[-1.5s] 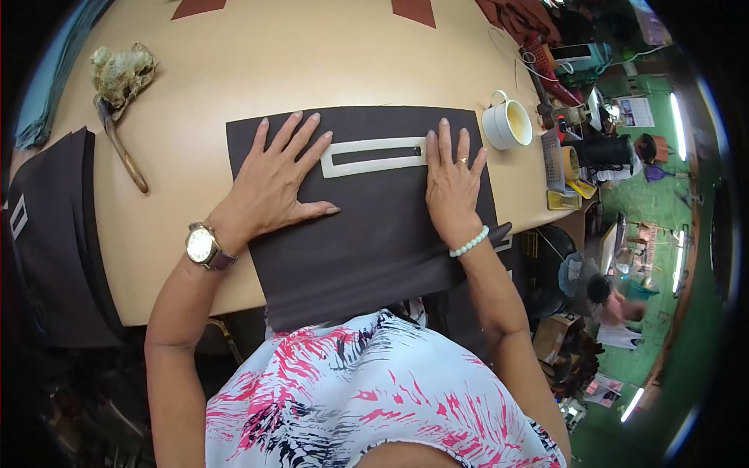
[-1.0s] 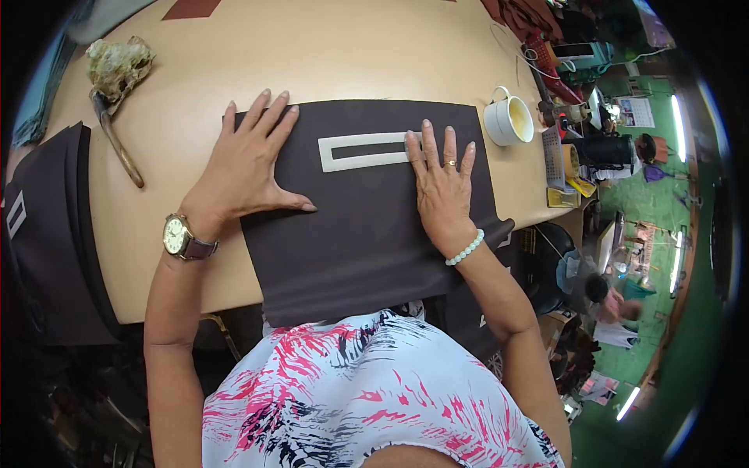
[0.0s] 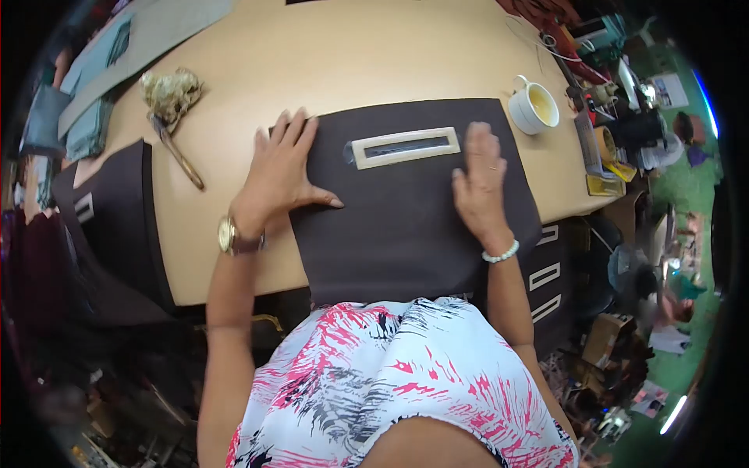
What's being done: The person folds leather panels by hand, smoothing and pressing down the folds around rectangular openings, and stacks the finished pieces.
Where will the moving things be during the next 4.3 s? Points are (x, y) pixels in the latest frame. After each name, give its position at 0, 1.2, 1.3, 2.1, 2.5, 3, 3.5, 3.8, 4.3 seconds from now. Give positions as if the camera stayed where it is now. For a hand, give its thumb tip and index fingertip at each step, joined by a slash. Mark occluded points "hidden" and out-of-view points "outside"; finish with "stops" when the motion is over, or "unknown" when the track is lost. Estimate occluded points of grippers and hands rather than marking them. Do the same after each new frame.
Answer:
dark brown panel with rectangular opening: (404, 211) outside outside (383, 154) (357, 107) (348, 110) (373, 150) (390, 168) (382, 161)

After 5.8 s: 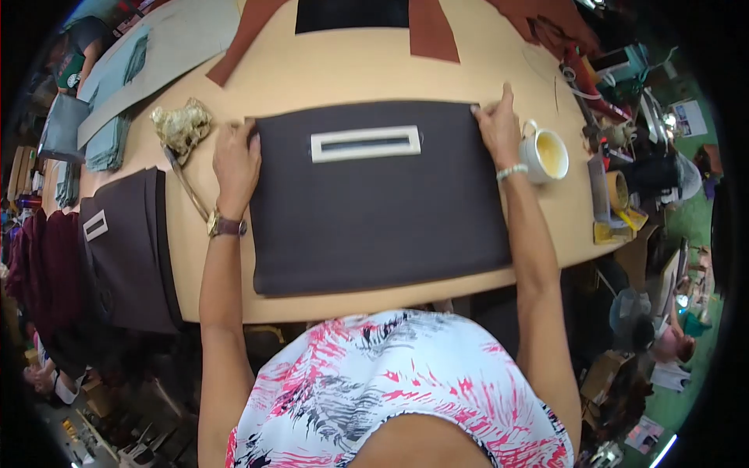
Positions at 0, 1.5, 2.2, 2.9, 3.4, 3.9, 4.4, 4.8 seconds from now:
dark brown panel with rectangular opening: (377, 197) (381, 236) (369, 208) (371, 183) (377, 202) (443, 207) (533, 353) (530, 354)
left hand: (253, 138)/(248, 121) (273, 315)/(252, 290) (266, 204)/(244, 187) (264, 176)/(247, 176) (254, 181)/(228, 142) (254, 154)/(243, 137) (510, 320)/(533, 311) (515, 332)/(531, 321)
right hand: (475, 105)/(506, 84) (492, 270)/(530, 250) (468, 155)/(498, 126) (474, 134)/(519, 106) (472, 156)/(524, 138) (547, 172)/(598, 167) (575, 355)/(596, 349) (584, 344)/(601, 337)

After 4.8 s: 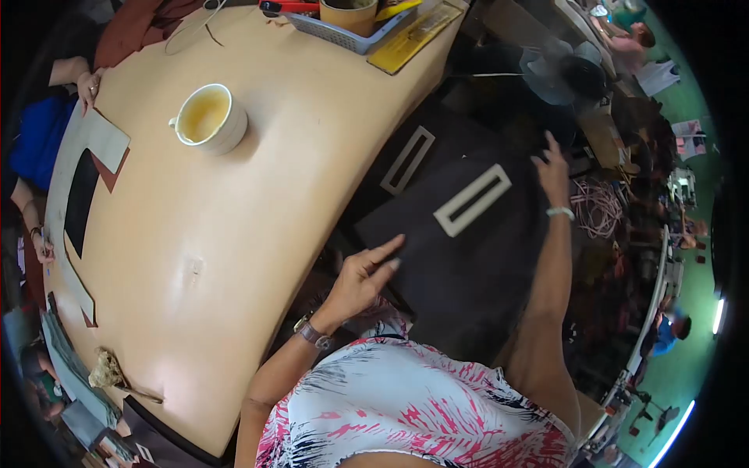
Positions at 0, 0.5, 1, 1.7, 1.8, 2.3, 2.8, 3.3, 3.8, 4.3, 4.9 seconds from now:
dark brown panel with rectangular opening: (462, 252) (431, 208) (290, 326) stops
dark brown panel with rectangular opening: (161, 447) (161, 447) (161, 447) (170, 452) (169, 453) (176, 454) (174, 449) (188, 379) (212, 345) (230, 322) (230, 298)
left hand: (397, 268)/(403, 237) (358, 243)/(344, 218) (301, 321)/(313, 304) (162, 442)/(158, 449) (163, 445)/(161, 449) (164, 459)/(163, 459) outside (113, 433)/(99, 428) (184, 337)/(145, 313) (149, 315)/(141, 292) (187, 344)/(160, 318)
right hand: (535, 158)/(546, 131) (447, 105)/(458, 76) (282, 145)/(327, 80) (198, 360)/(161, 347) (196, 371)/(159, 362) (145, 443)/(119, 414) (133, 435)/(111, 417) (141, 281)/(117, 239) (195, 280)/(233, 204) (285, 219)/(267, 138) (198, 166)/(202, 107)

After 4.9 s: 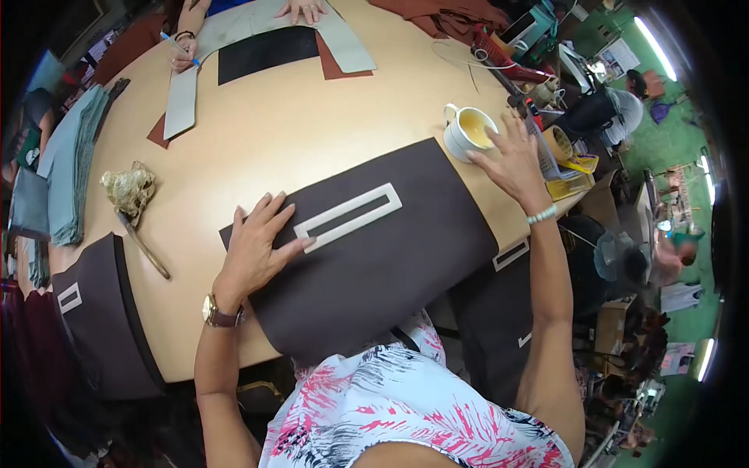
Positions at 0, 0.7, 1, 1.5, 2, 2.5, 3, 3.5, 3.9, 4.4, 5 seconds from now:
dark brown panel with rectangular opening: (369, 252) (347, 233) (334, 243) (340, 257) (325, 260) (321, 262) (313, 265) (322, 272) (337, 272) (342, 276) (376, 271)
left hand: (308, 253)/(291, 207) (314, 259)/(291, 201) (315, 271)/(292, 200) unknown
right hand: (471, 156)/(493, 129) (511, 159)/(494, 149) (436, 217)/(405, 191) (410, 219)/(398, 186) (416, 212)/(394, 177) (379, 229)/(359, 194) (333, 252)/(311, 216) (329, 257)/(294, 230) (396, 226)/(380, 192) (326, 266)/(322, 237) (480, 245)/(505, 221)

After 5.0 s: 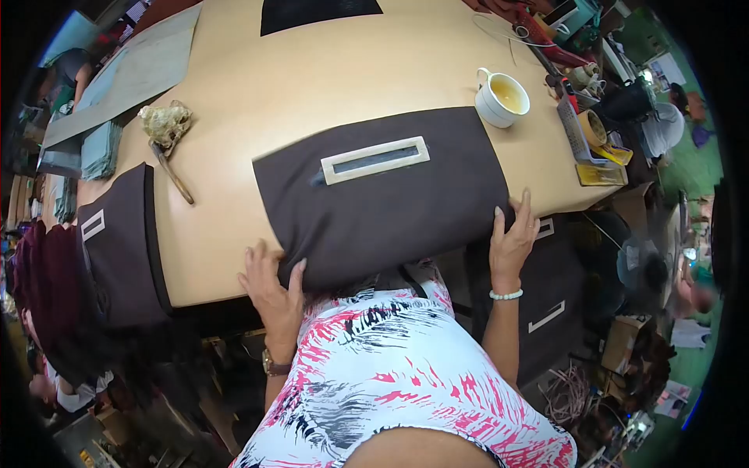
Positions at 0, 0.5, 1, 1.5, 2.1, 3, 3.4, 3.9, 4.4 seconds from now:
dark brown panel with rectangular opening: (386, 199) (378, 161) outside (343, 102) (370, 168) (358, 138) (356, 137) (357, 137) (370, 135)
left hand: (301, 264)/(278, 253) (220, 105)/(207, 84) unknown
right hand: (501, 208)/(528, 187) (508, 64)/(524, 41) unknown

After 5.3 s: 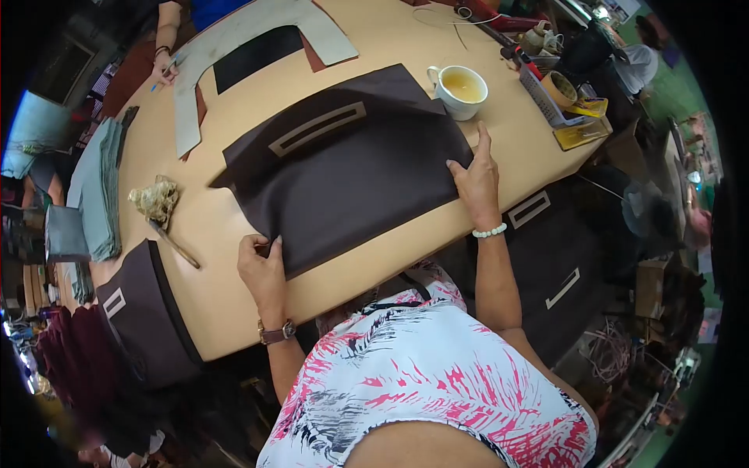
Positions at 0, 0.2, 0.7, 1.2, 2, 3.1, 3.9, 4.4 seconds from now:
dark brown panel with rectangular opening: (349, 175) (347, 189) (345, 207) (319, 198) (543, 282) (543, 285) (544, 291) (544, 291)
left hand: (280, 241)/(265, 239) (271, 256)/(249, 230) (247, 223)/(241, 204) (225, 230)/(216, 211) (470, 264)/(488, 248) (489, 279)/(497, 268) (450, 252)/(456, 200) (165, 306)/(155, 304)
right hand: (450, 163)/(484, 126) (464, 175)/(496, 138) (429, 153)/(452, 104) (383, 119)/(411, 75) (609, 269)/(635, 253) (592, 235)/(603, 217) (493, 162)/(533, 138) (297, 239)/(257, 212)

